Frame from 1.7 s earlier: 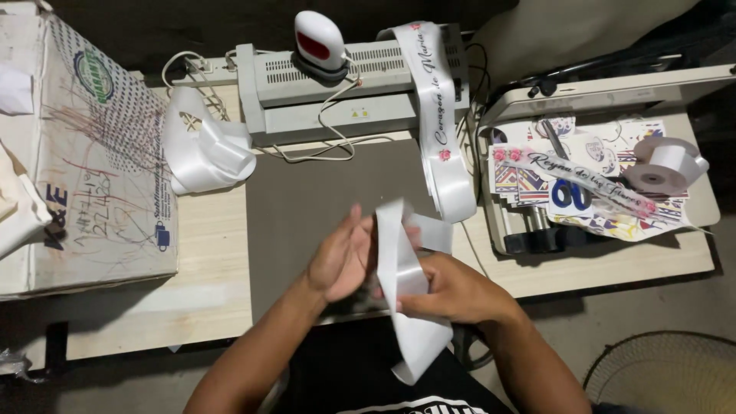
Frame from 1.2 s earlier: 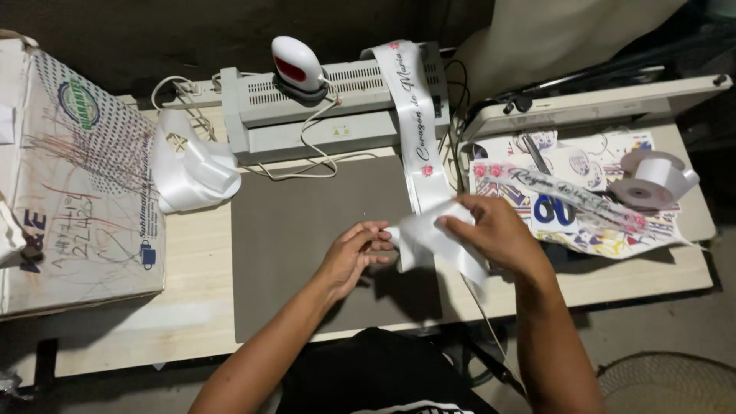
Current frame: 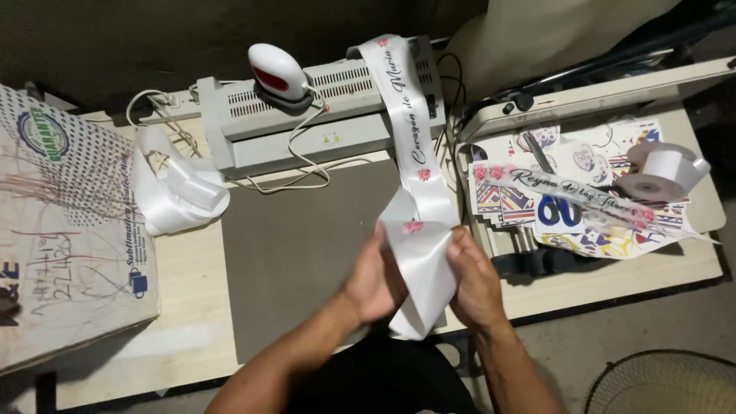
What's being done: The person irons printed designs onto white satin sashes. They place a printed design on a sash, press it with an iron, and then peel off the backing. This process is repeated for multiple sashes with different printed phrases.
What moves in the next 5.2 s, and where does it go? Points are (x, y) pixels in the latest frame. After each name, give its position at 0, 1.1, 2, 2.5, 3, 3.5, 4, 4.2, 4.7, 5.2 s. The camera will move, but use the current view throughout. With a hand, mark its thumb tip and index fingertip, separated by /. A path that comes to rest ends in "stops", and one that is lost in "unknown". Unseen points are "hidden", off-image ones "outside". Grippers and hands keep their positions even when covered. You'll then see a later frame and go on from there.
white satin sash printed 'Rosa Mystica': (420, 262) (396, 113) (372, 136) stops
plain white satin sash: (175, 184) (175, 184) (175, 184) (151, 171) (83, 181) (112, 307) (218, 316) (244, 311) (317, 272) (254, 275)
left hand: (380, 220)/(432, 228) (374, 37)/(344, 10) (196, 251)/(196, 251) (173, 168)/(153, 153) (124, 189)/(80, 166) (197, 326)/(174, 304) (227, 326)/(216, 277) (260, 327)/(253, 278) (286, 323)/(297, 310) (285, 307)/(270, 247)
right hand: (452, 246)/(439, 243) (419, 216)/(425, 213) (384, 257)/(393, 233) (340, 305)/(346, 282) (303, 297)/(306, 273) (183, 276)/(148, 237) (240, 286)/(215, 256) (252, 290)/(224, 260) (325, 216)/(318, 182) (248, 266)/(224, 239)

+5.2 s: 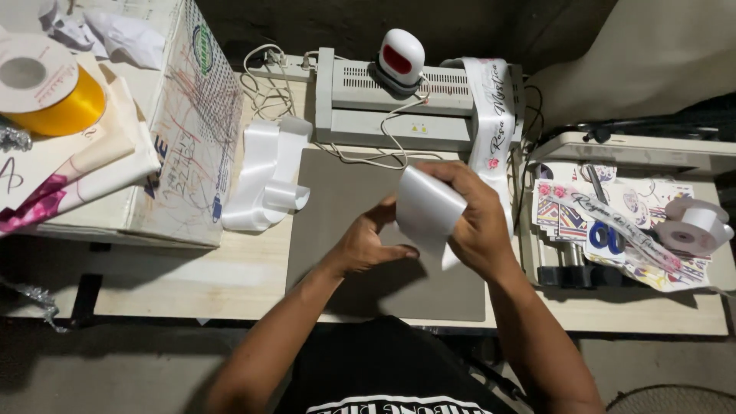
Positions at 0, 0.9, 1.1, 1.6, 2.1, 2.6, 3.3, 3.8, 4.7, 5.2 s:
plain white satin sash: (429, 212) (436, 205) (452, 204) (420, 212) (410, 233) (405, 233) (404, 225) stops
left hand: (416, 257)/(416, 201) (432, 264)/(423, 224) (432, 268)/(434, 232) (360, 233)/(362, 239) (353, 238)/(347, 241) (346, 239)/(344, 237) (335, 224)/(337, 212) (330, 217)/(331, 217) (323, 206)/(324, 221) (323, 206)/(323, 221)
right hand: (433, 201)/(420, 173) (469, 200)/(434, 153) (449, 182)/(453, 146) (496, 191)/(480, 168) (469, 208)/(481, 186) (483, 211)/(484, 202) (489, 218)/(488, 215) (482, 222)/(482, 217) (486, 222)/(485, 220) (491, 219)/(487, 220)

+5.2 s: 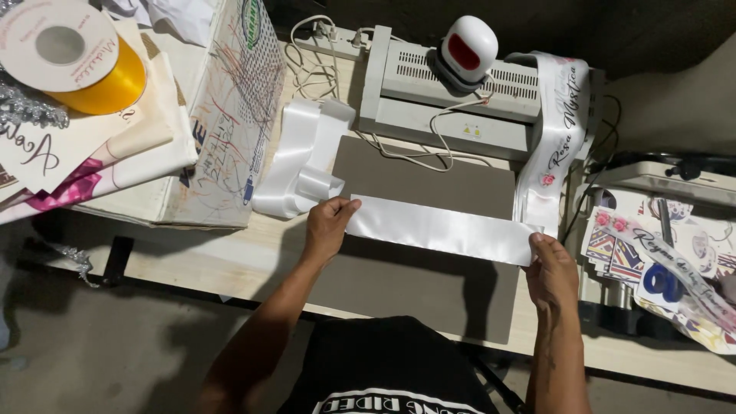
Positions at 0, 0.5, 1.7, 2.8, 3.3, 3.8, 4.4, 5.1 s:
plain white satin sash: (440, 230) (441, 229) (442, 224) (439, 220) (437, 230) (460, 257) (467, 282) (476, 290)
left hand: (359, 202)/(357, 216) (352, 198)/(358, 209) (357, 201)/(358, 202) (351, 194)/(351, 201) (350, 209)/(346, 220) (481, 272)/(485, 250) (477, 271)/(470, 272) (482, 279)/(482, 273)
right hand: (538, 236)/(533, 235) (533, 234)/(529, 236) (540, 234)/(537, 233) (540, 230)/(538, 228) (537, 234)/(534, 236) (481, 264)/(480, 261) (480, 283)/(479, 276) (529, 290)/(487, 275)

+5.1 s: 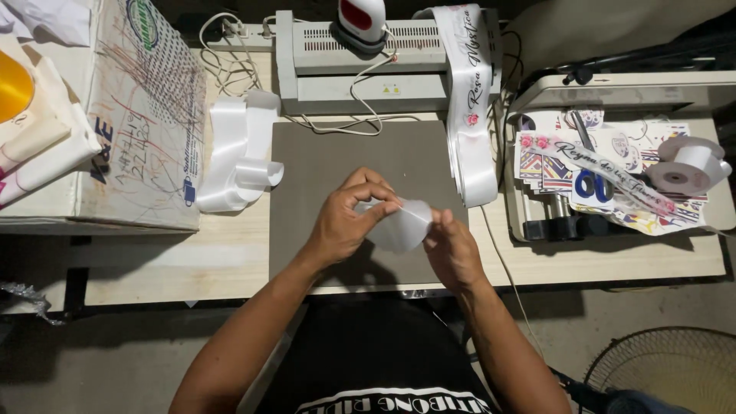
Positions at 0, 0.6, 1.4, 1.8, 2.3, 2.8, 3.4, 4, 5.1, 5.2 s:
plain white satin sash: (400, 224) (411, 210) (375, 220) (379, 222) (377, 222) (375, 221) (373, 223) stops
'Reyna de las Flores' transfer strip: (600, 167) (600, 167) (600, 167) (600, 167) (600, 167) (600, 167) (600, 167) (621, 174) (602, 173) (567, 184)
left hand: (395, 208)/(397, 205) (333, 235)/(330, 231) (247, 216)/(243, 214) (246, 221)/(238, 221) (244, 223)/(238, 225) (241, 223)/(235, 225) (240, 222)/(223, 219) (321, 211)/(311, 196) (412, 211)/(410, 199) (438, 207)/(435, 192)
right hand: (449, 214)/(414, 213) (513, 170)/(504, 160) (506, 214)/(510, 215) (508, 217)/(512, 219) (506, 215)/(513, 220) (501, 214)/(511, 219) (500, 213)/(516, 207) (566, 159)/(574, 150) (527, 158)/(534, 145) (488, 181)/(498, 168)

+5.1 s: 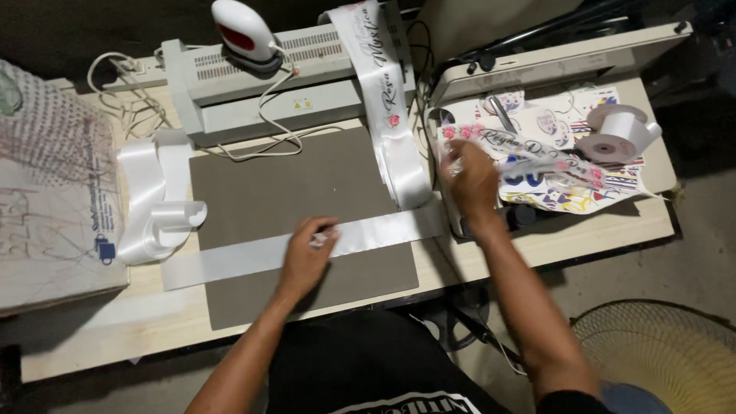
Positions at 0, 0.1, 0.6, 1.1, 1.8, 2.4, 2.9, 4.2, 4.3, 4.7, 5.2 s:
'Reyna de las Flores' transfer strip: (517, 168) (478, 188) (327, 234) (315, 232) (321, 239) stops
left hand: (335, 234)/(332, 221) (355, 228)/(352, 212) (280, 225)/(284, 226) (217, 247)/(222, 241) (235, 253)/(231, 256) (234, 256)/(227, 257) (237, 260)/(224, 255) (269, 286)/(252, 261) unknown
right hand: (448, 158)/(451, 145) (406, 191)/(411, 178) (349, 256)/(350, 228) (392, 222)/(396, 225) (390, 223)/(402, 227) (387, 226)/(399, 225) (385, 229)/(403, 216) (373, 258)/(378, 232) (373, 259)/(377, 233) stops

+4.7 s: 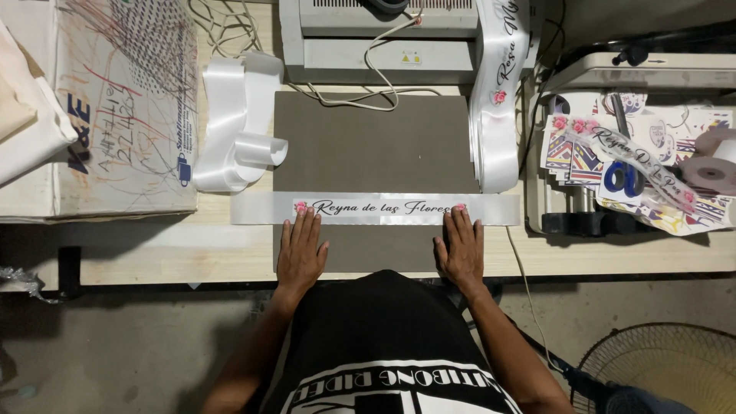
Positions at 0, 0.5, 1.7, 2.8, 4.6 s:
'Reyna de las Flores' transfer strip: (381, 208) (382, 208) (381, 208) (381, 209) (363, 210)

